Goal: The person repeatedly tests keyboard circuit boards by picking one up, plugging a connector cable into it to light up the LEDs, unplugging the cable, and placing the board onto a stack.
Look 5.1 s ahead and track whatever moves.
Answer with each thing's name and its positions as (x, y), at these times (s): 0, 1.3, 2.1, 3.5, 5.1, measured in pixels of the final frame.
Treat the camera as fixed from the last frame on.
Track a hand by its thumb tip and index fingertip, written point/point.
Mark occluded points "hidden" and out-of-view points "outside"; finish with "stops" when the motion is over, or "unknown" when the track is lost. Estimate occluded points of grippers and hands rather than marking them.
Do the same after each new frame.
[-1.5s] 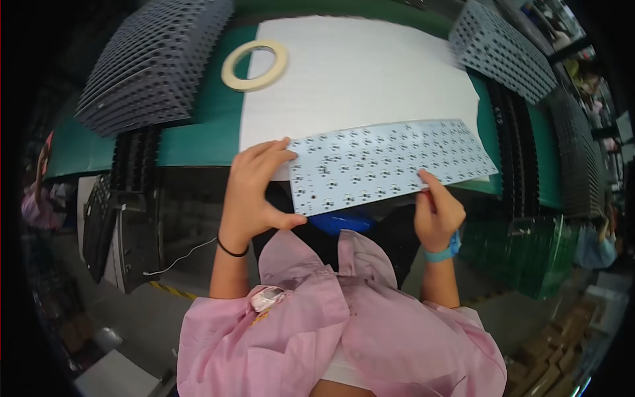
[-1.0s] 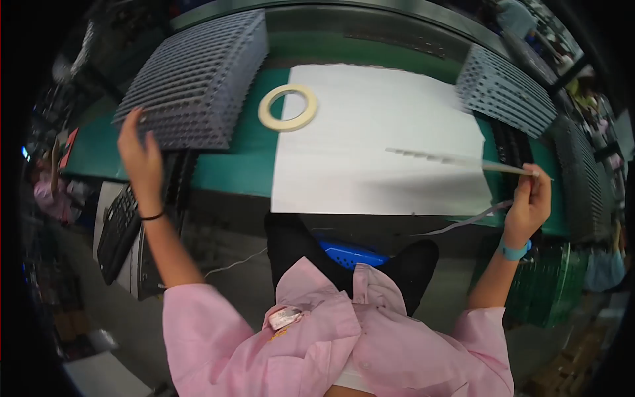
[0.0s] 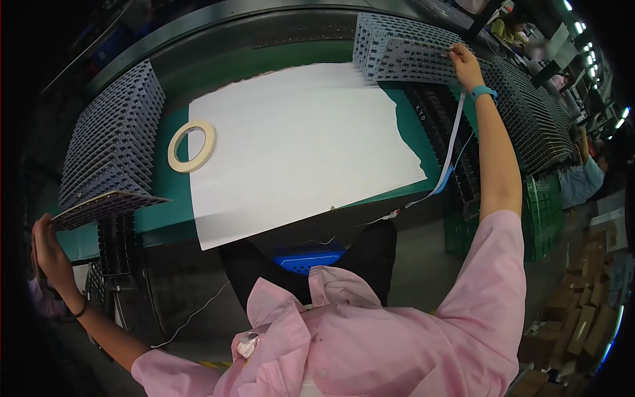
white keyboard circuit board: (419, 62) (413, 64) (409, 77) stops
white keyboard circuit board: (107, 208) (321, 173) (332, 184) (328, 182) (331, 217)
gray ribbon connector cable: (450, 149) (447, 148) (338, 227) (336, 212) hidden
left hand: (51, 229)/(48, 216) (257, 188)/(256, 175) (272, 227)/(267, 228) (270, 223)/(268, 224) (272, 282)/(248, 245)
right hand: (451, 53)/(446, 47) (440, 49)/(439, 44) (366, 184)/(361, 197) (353, 169)/(352, 179) (352, 248)/(349, 238)

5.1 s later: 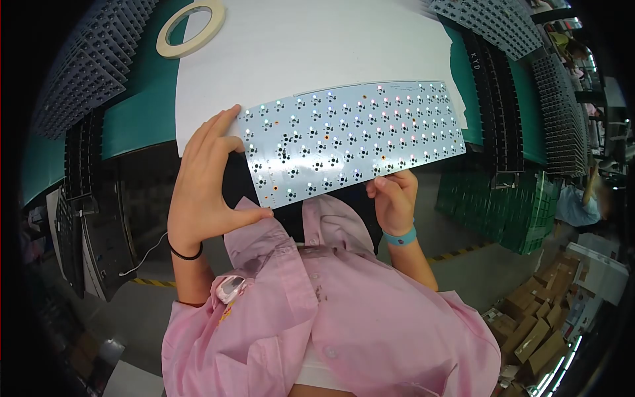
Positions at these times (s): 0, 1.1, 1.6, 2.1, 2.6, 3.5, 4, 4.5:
left hand: (269, 212)/(244, 157) (272, 214)/(238, 169) stops

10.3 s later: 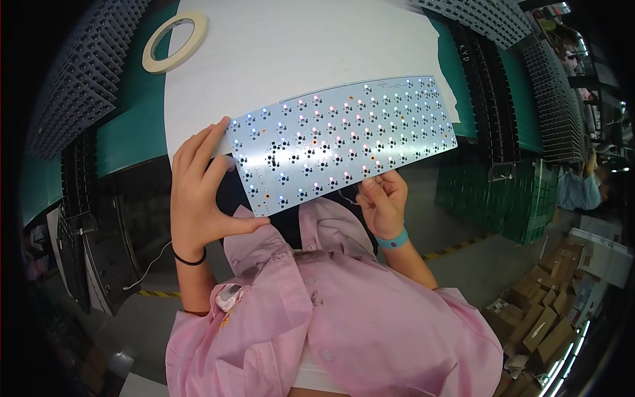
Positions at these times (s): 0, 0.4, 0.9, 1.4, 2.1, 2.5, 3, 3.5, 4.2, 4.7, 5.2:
white keyboard circuit board: (347, 140) (349, 141) (354, 126) (425, 27) (469, 5) (467, 5) (469, 10) (469, 11) (472, 4) stops
white keyboard circuit board: (68, 119) (68, 119) (68, 119) (68, 119) (68, 119) (68, 119) (68, 119) (68, 119) (68, 119) (79, 109) (73, 105)
gray ribbon connector cable: (347, 198) (346, 200) (396, 168) (464, 122) (477, 98) (481, 96) (480, 97) (482, 98) (446, 124) (364, 180) (348, 173)
left hand: (271, 216)/(230, 179) (274, 216)/(227, 178) (244, 213)/(225, 163) (193, 191)/(220, 166) (206, 179)/(223, 166) (210, 179)/(224, 165) (211, 179)/(224, 166) (222, 176)/(227, 165) unknown
right hand: (365, 184)/(367, 177) (361, 187)/(367, 181) (395, 144)/(396, 128) (526, 54)/(522, 35) (510, 11)/(504, 3) (508, 12)/(501, 4) (505, 10)/(500, 4) (503, 13)/(499, 6) (509, 39)/(499, 32) (452, 123)/(452, 126) (382, 144)/(379, 141)

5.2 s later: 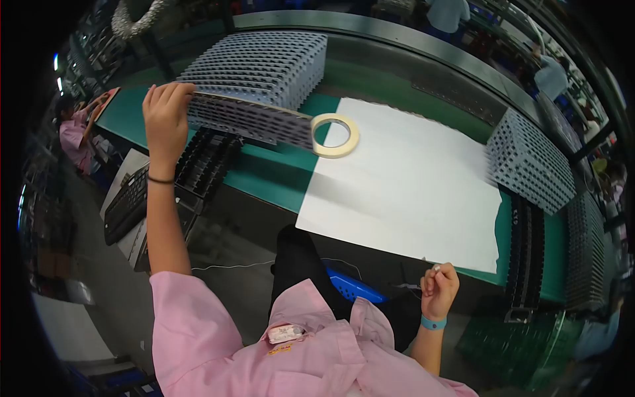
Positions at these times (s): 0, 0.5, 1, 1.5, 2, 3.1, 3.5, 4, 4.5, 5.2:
white keyboard circuit board: (248, 119) (432, 217) (430, 238) (430, 244) (432, 247) (432, 235) (430, 243) (428, 270) (420, 269) (416, 260)
gray ribbon connector cable: (410, 287) (423, 282) (429, 275) (422, 273) (423, 273) (430, 257) (426, 267) hidden hidden hidden
left hand: (191, 99)/(194, 92) (417, 215)/(426, 208) (412, 236)/(413, 226) (371, 240)/(376, 238) (374, 249)/(381, 247) (377, 243)/(387, 237) (374, 252)/(385, 244) (350, 298)/(365, 247) (342, 296)/(350, 248) (339, 282)/(347, 244)
right hand: (439, 275)/(437, 272) (454, 265)/(449, 264) (455, 254)/(449, 256) (457, 255)/(451, 256) (461, 256)/(455, 258) (459, 237)/(461, 247) (458, 247)/(459, 253) (442, 295)/(444, 283) (428, 301)/(432, 288) (422, 294)/(420, 285)

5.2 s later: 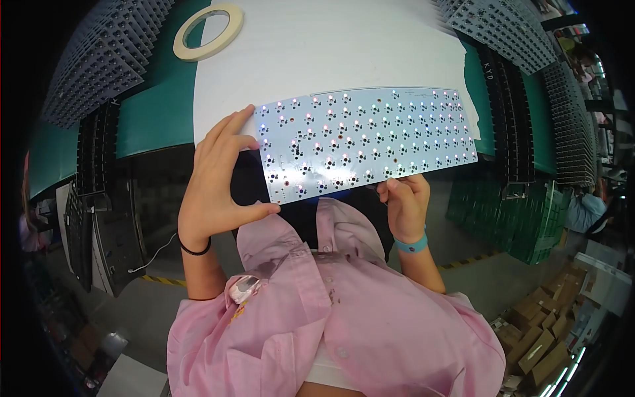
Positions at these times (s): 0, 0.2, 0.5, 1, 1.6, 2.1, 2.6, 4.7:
left hand: (272, 207)/(259, 153) (272, 207)/(258, 156) (273, 207)/(256, 161) (278, 210)/(255, 164) (283, 214)/(254, 164) (285, 214)/(255, 165) (281, 208)/(256, 164) unknown

